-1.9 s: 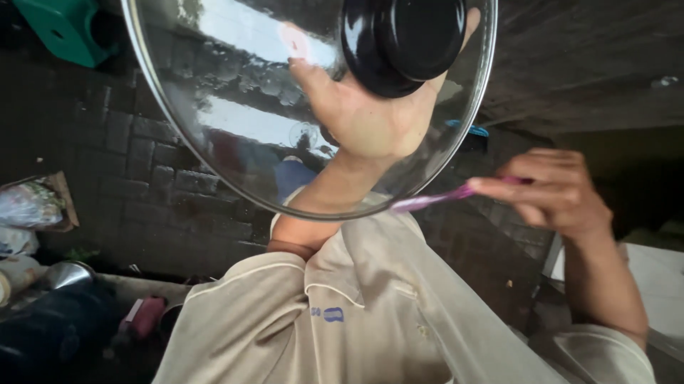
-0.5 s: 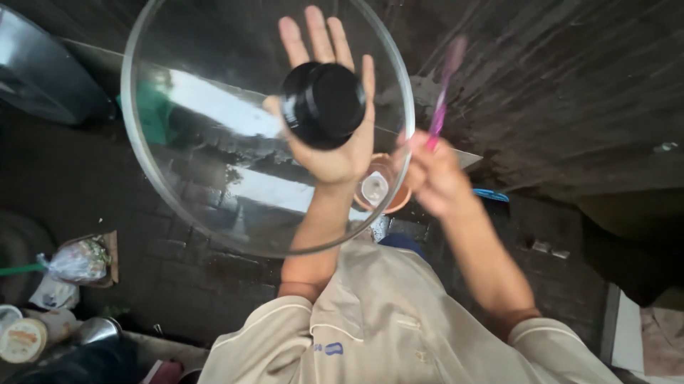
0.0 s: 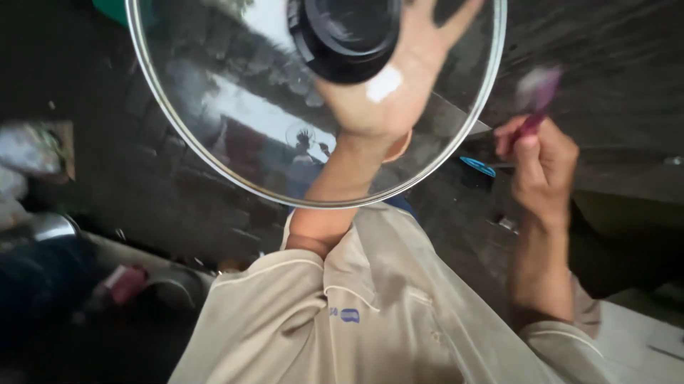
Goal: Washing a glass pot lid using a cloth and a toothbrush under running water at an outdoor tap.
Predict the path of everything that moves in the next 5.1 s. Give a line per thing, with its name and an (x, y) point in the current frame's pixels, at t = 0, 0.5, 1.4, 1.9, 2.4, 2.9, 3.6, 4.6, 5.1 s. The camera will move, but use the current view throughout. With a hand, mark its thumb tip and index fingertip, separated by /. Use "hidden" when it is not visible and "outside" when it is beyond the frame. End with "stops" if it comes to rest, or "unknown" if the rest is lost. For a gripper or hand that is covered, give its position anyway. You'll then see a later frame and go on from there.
glass pot lid with black knob: (321, 48) (316, 66) (368, 48) (393, 49) (398, 45) (423, 56) (463, 46) (467, 109) (419, 84)
pink toothbrush: (531, 119) (440, 186) (522, 153) (478, 180) (526, 121) (559, 105) (603, 117) outside outside
left hand: (321, 65)/outside (321, 62)/(392, 21) (314, 30)/outside (329, 4)/outside outside outside outside (444, 37)/(582, 79) (397, 25)/(520, 20)
right hand: (539, 135)/(511, 136) (470, 185)/(471, 184) (538, 152)/(544, 154) (510, 169)/(508, 177) (540, 143)/(541, 144) (566, 137)/(565, 133) (599, 131)/(618, 124) outside (606, 11)/outside

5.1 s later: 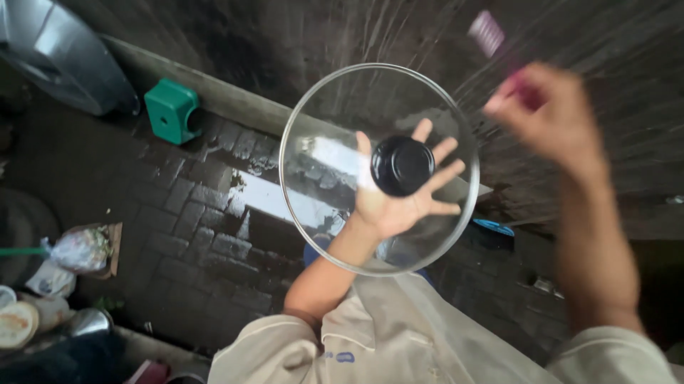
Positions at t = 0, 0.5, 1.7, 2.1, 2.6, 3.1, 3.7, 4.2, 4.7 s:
glass pot lid with black knob: (382, 169) (361, 170) (319, 217) (362, 190) (368, 194) (390, 194) (418, 195) (417, 200) (420, 195)
pink toothbrush: (511, 69) (385, 149) (417, 155) (445, 192) (422, 190) (447, 210) (476, 227) (459, 242) (434, 252)
left hand: (357, 137)/(433, 121) (357, 145)/(398, 138) (322, 242)/(315, 216) (348, 224)/(348, 197) (338, 238)/(346, 213) (344, 213)/(345, 196) (397, 174)/(404, 158) (379, 205)/(373, 195) (380, 184)/(391, 173)
right hand: (484, 107)/(495, 95) (387, 168)/(399, 140) (427, 165)/(434, 166) (434, 184)/(430, 185) (421, 194)/(412, 188) (433, 227)/(429, 202) (460, 241)/(464, 212) (448, 247)/(460, 222) (430, 252)/(449, 234)

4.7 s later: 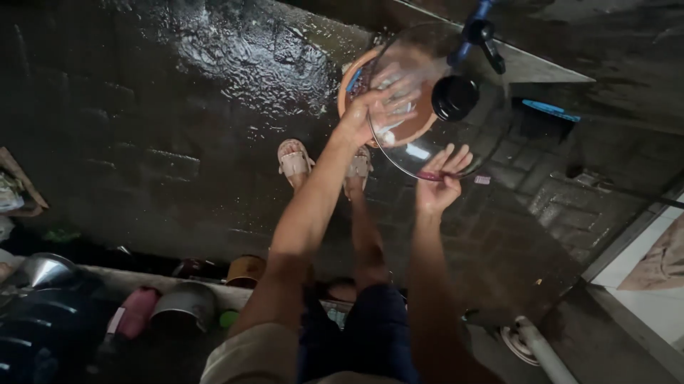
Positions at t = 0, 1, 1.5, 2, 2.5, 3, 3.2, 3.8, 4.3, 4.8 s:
glass pot lid with black knob: (440, 101) (423, 99) (400, 98) (401, 110) (421, 99) (450, 99) (431, 98) (428, 103) (409, 105) (371, 127)
pink toothbrush: (451, 177) (504, 138) (470, 144) (470, 145) (472, 155) (460, 178) (471, 165) (510, 133) (441, 160) (398, 208)
left hand: (383, 91)/(397, 66) (407, 81)/(381, 41) (442, 71)/(439, 46) (439, 92)/(435, 68) (353, 100)/(343, 98) (377, 111)/(389, 109) (352, 107)/(367, 109) (375, 68)/(370, 62) (375, 87)/(398, 112) (311, 146)/(342, 130)
right hand: (446, 179)/(472, 152) (482, 144)/(476, 121) (442, 147)/(441, 131) (457, 140)/(444, 121) (477, 137)/(468, 122) (478, 175)/(470, 154) (487, 158)/(473, 143) (508, 126)/(487, 132) (449, 154)/(452, 157) (400, 191)/(401, 182)

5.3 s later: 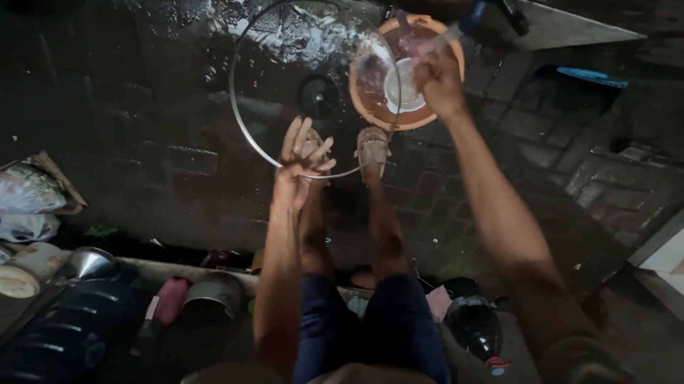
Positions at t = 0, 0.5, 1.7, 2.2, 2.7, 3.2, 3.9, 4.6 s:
glass pot lid with black knob: (315, 90) (308, 117) (328, 101) (404, 75) (461, 61) (456, 57) (404, 79) (394, 109)
pink toothbrush: (415, 53) (439, 91) (451, 98) (483, 118) (495, 145) (482, 138) (479, 129) (443, 171)
left hand: (303, 171)/(298, 119) (304, 184)/(295, 140) (312, 179)/(311, 128) (344, 137)/(368, 90) (376, 75)/(381, 67) (382, 93)/(395, 59) (358, 153)/(353, 98) (375, 126)/(376, 92)
right hand: (417, 61)/(413, 54) (439, 73)/(440, 62) (433, 65)/(426, 67) (469, 105)/(461, 72) (492, 131)/(505, 93) (480, 126)/(495, 86) (468, 114)/(459, 88) (412, 161)/(412, 132)

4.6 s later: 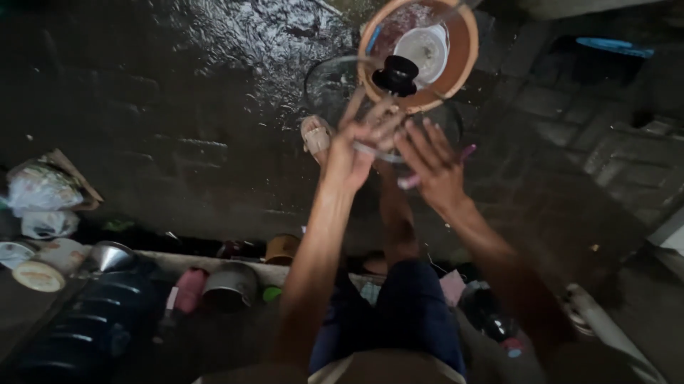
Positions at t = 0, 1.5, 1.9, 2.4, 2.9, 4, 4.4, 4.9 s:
glass pot lid with black knob: (385, 107) (414, 59) (396, 85) (372, 102) (390, 125) outside outside outside
pink toothbrush: (438, 169) (490, 103) (477, 142) (462, 138) (471, 154) (463, 34) (474, 26) (431, 31)
left hand: (366, 126)/(367, 89) (350, 62)/(371, 36) (363, 171)/(345, 96) (350, 227)/(333, 137) (388, 267)/(404, 224) (299, 268)/(274, 98) (313, 336)/(308, 78) (300, 343)/(260, 42)
right hand: (406, 159)/(403, 130) (500, 63)/(492, 63) (488, 107)/(478, 88) (401, 146)/(447, 67) (433, 147)/(451, 97) outside outside outside

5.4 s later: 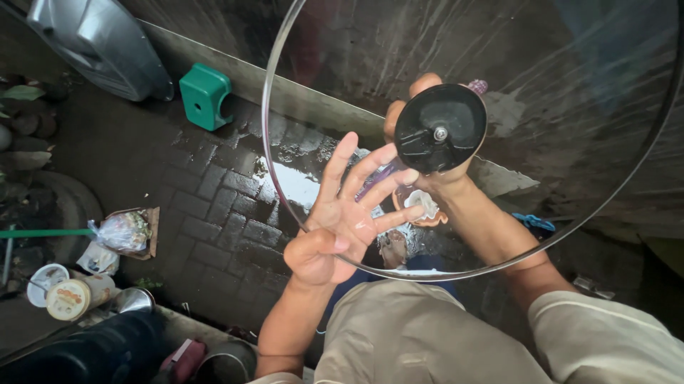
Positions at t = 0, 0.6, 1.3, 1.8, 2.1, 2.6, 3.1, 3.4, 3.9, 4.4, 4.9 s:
glass pot lid with black knob: (462, 112) (454, 115) (464, 117) (473, 125) (467, 109) (467, 99) (452, 105) (417, 103) (444, 91) (411, 66) (423, 57)
pink toothbrush: (421, 141) (418, 141) (427, 143) (438, 142) (430, 143) (448, 127) (445, 117) (433, 107) (476, 75) (465, 87) (412, 89)
left hand: (339, 247)/(354, 133) (351, 254)/(353, 133) (352, 258)/(351, 137) (347, 275)/(373, 145) (302, 226)/(271, 165) outside/(172, 273) (413, 289)/(369, 166) (423, 239)/(413, 177) (443, 231)/(463, 187) (456, 200)/(480, 149) (434, 209)/(451, 156)
right hand: (442, 117)/(426, 117) (446, 103)/(419, 116) (450, 108)/(427, 124) (480, 91)/(429, 119) (473, 92)/(420, 99) (505, 76)/(441, 86) (474, 64)/(435, 79) (429, 70)/(404, 76) (434, 33)/(396, 32) outside/(385, 39) (437, 5)/(415, 58)

